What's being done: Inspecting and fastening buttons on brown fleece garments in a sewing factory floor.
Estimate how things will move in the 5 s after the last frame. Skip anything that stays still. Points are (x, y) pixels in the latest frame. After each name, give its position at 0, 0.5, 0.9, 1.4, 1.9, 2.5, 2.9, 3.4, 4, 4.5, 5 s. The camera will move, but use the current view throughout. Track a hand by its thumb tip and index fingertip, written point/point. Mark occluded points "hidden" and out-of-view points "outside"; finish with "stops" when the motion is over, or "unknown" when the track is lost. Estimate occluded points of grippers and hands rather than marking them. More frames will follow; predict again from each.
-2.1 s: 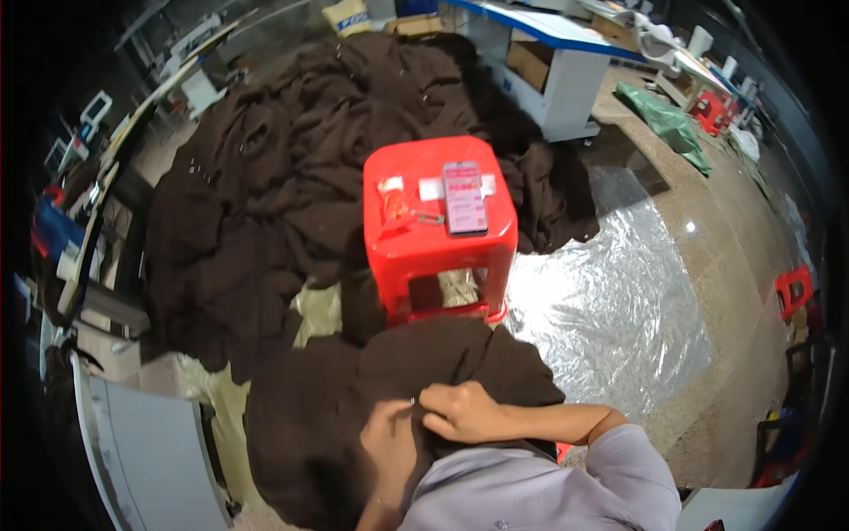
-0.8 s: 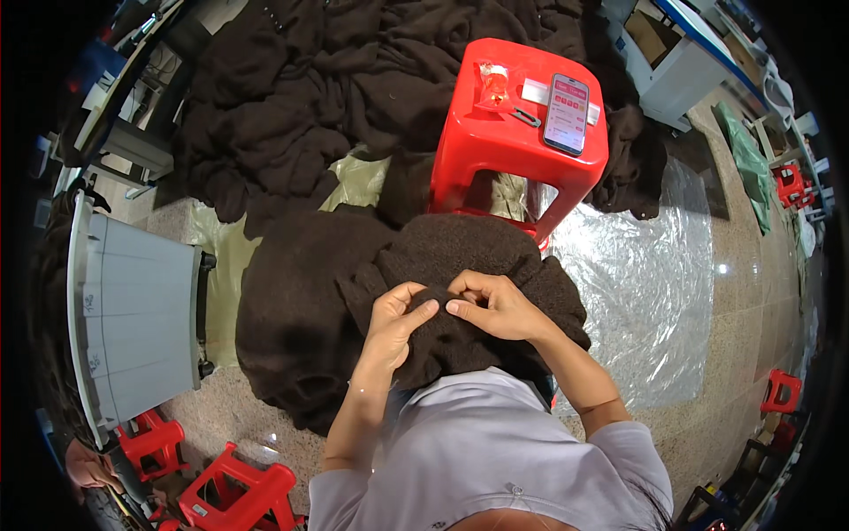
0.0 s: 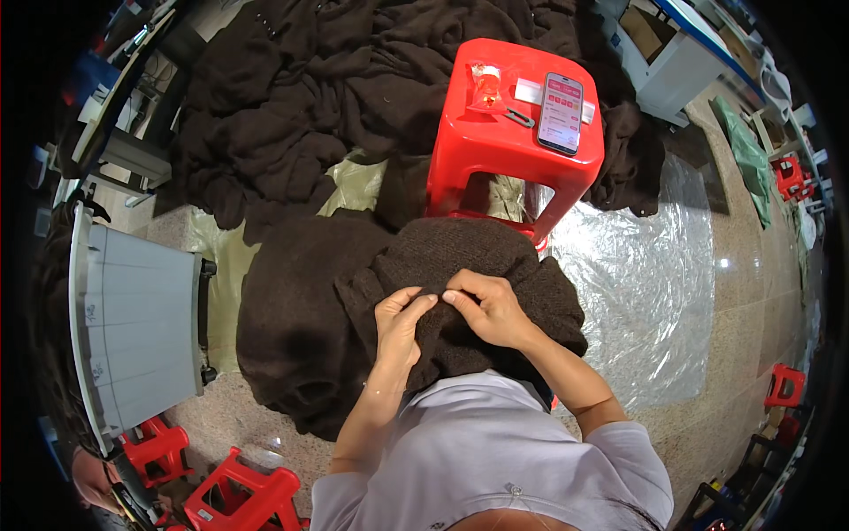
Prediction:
brown fleece buttoned garment: (456, 295) (468, 297) (467, 295) (466, 295) (461, 294) (477, 303) (479, 298) (478, 297) (485, 295) (474, 299) (477, 299)
left hand: (434, 298)/(436, 290) (395, 291)/(402, 284) (430, 294)/(436, 287) (449, 310)/(447, 297) (442, 313)/(441, 308) (408, 313)/(406, 309) (411, 313)/(408, 307) (412, 312)/(409, 305) (426, 314)/(424, 310) (423, 314)/(420, 311) (441, 314)/(434, 308)
right hand: (448, 297)/(452, 297) (508, 302)/(507, 286) (512, 310)/(501, 287) (473, 318)/(466, 306) (457, 325)/(467, 319) (549, 210)/(555, 198) (555, 171)/(569, 148) (553, 175)/(569, 152) (457, 327)/(456, 311) (563, 157)/(580, 142) (562, 135)/(583, 114)

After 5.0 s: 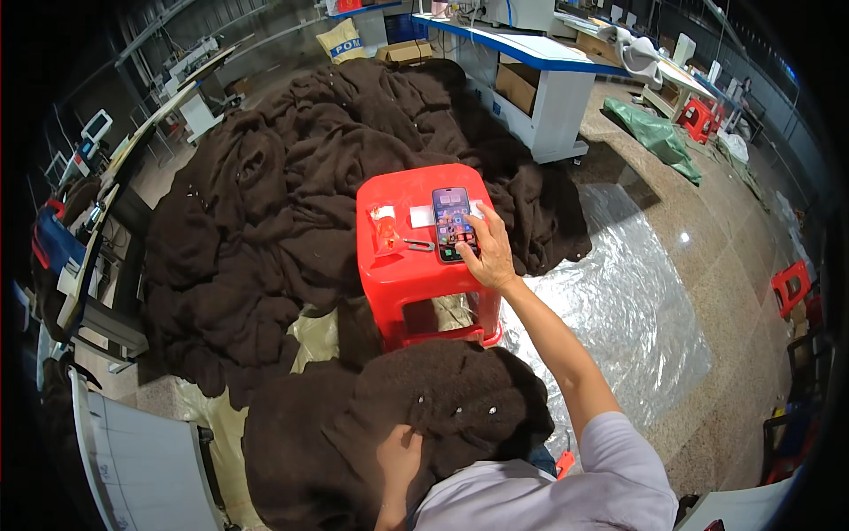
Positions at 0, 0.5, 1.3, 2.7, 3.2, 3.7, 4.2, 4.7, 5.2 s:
brown fleece buttoned garment: (446, 409) (447, 409) (448, 410) hidden (446, 409) (441, 412) (434, 414) (420, 417) (415, 419)
right hand: (460, 244)/(471, 215) (481, 222)/(473, 213) (482, 221)/(467, 219) (480, 222)/(472, 225) (480, 221)/(477, 225) (456, 286)/(453, 282) (452, 430)/(434, 399) (485, 398)/(472, 384) (451, 440)/(433, 443)

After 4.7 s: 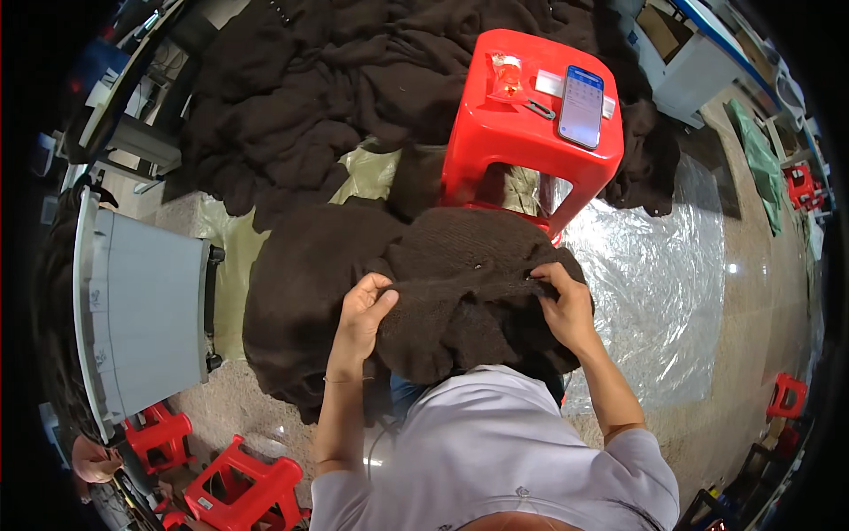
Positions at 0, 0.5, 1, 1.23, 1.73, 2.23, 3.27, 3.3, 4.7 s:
left hand: (400, 295)/(397, 289) (436, 298)/(439, 293) (453, 314)/(453, 302) (458, 312)/(458, 301) (461, 315)/(458, 305) (456, 301)/(456, 294) (461, 291)/(466, 287) (461, 291)/(465, 287) (434, 306)/(432, 300)
right hand: (543, 297)/(538, 276) (500, 329)/(484, 324) (480, 316)/(472, 291) (473, 319)/(462, 296) (461, 313)/(468, 309) (461, 300)/(469, 303) (486, 314)/(484, 306) (485, 313)/(483, 305) (548, 236)/(552, 221)

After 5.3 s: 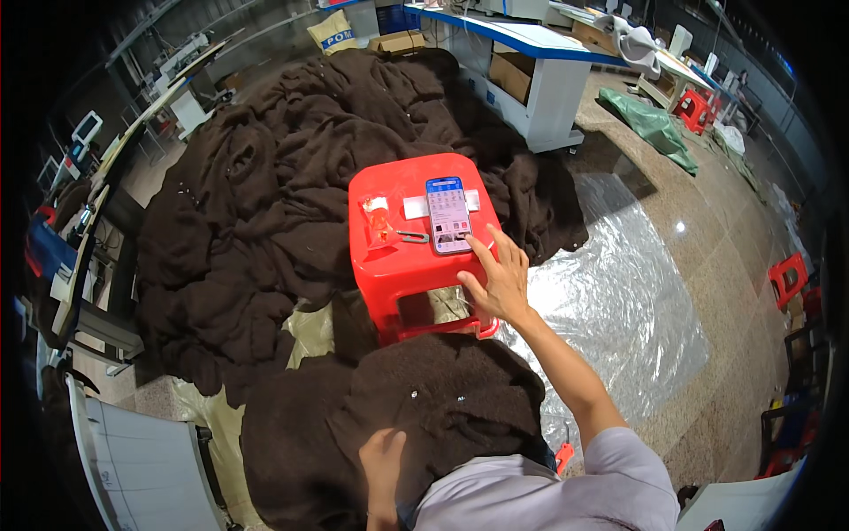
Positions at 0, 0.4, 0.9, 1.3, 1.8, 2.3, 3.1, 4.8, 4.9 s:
left hand: (402, 435)/(399, 431) (390, 435)/(384, 434) (374, 455)/(372, 449) (406, 435)/(404, 430) (420, 422)/(420, 417) stops
right hand: (463, 277)/(473, 246) (444, 432)/(426, 416) (482, 392)/(461, 381) (475, 274)/(472, 259) (471, 193)/(457, 189) (464, 199)/(448, 208) (464, 198)/(449, 202) (473, 193)/(464, 190) (473, 193)/(464, 190)

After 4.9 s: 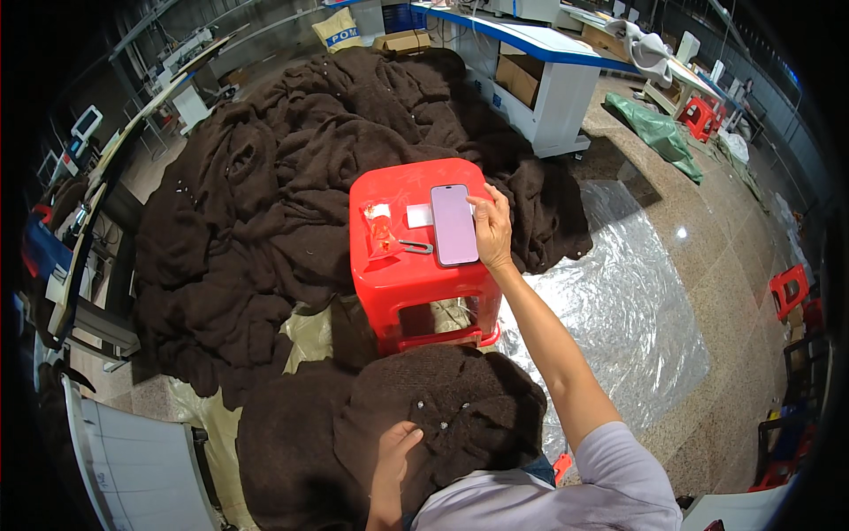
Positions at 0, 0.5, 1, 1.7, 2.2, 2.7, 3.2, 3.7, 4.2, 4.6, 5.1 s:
left hand: (420, 434)/(420, 428) (420, 434)/(420, 428) (420, 434)/(420, 428) (421, 433)/(421, 427) (420, 433)/(419, 426) (421, 432)/(419, 427) (420, 432)/(421, 427) (420, 431)/(421, 427) (420, 432)/(421, 428) (395, 433)/(395, 432) (372, 452)/(372, 448)
right hand: (480, 203)/(471, 199) (480, 202)/(471, 198) (481, 202)/(472, 198) (482, 205)/(479, 194) (476, 257)/(478, 198) (470, 258)/(471, 200) (475, 254)/(472, 200) (473, 255)/(472, 199) (472, 256)/(469, 200) (481, 288)/(478, 263) (489, 376)/(484, 370)

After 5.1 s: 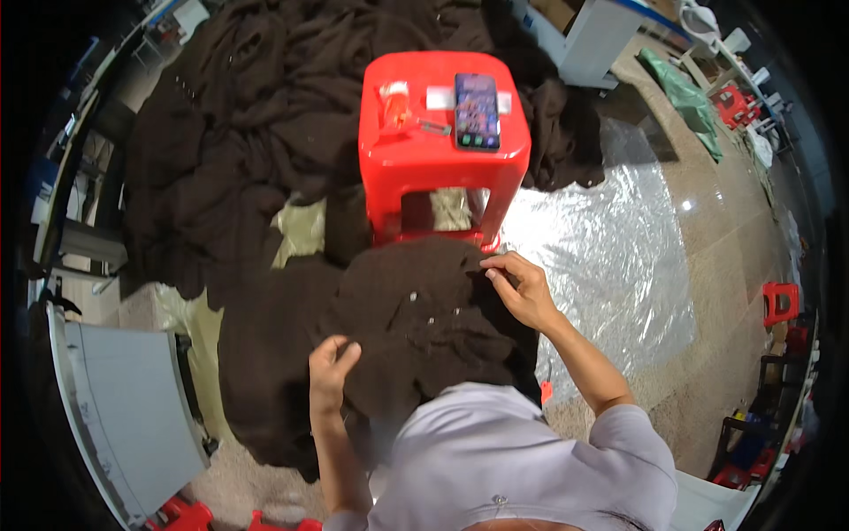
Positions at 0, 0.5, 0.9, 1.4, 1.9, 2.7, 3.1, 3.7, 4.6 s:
brown fleece buttoned garment: (431, 321) (414, 324) (410, 324) (411, 323) (414, 324) (414, 321) (414, 322) (415, 323) (455, 321)
left hand: (358, 348)/(359, 344) (362, 351)/(365, 342) (353, 342)/(363, 348) (402, 343)/(406, 342) (401, 339)/(399, 328) (372, 337)/(378, 332) (400, 342)/(401, 334) (403, 353)/(402, 349) (431, 388)/(433, 369)
right hand: (493, 273)/(488, 266) (466, 323)/(460, 304) (486, 318)/(463, 301) (408, 341)/(422, 346) (406, 349)/(415, 349) (479, 329)/(468, 314) (427, 356)/(418, 344) (426, 365)/(425, 352) (460, 326)/(441, 296)

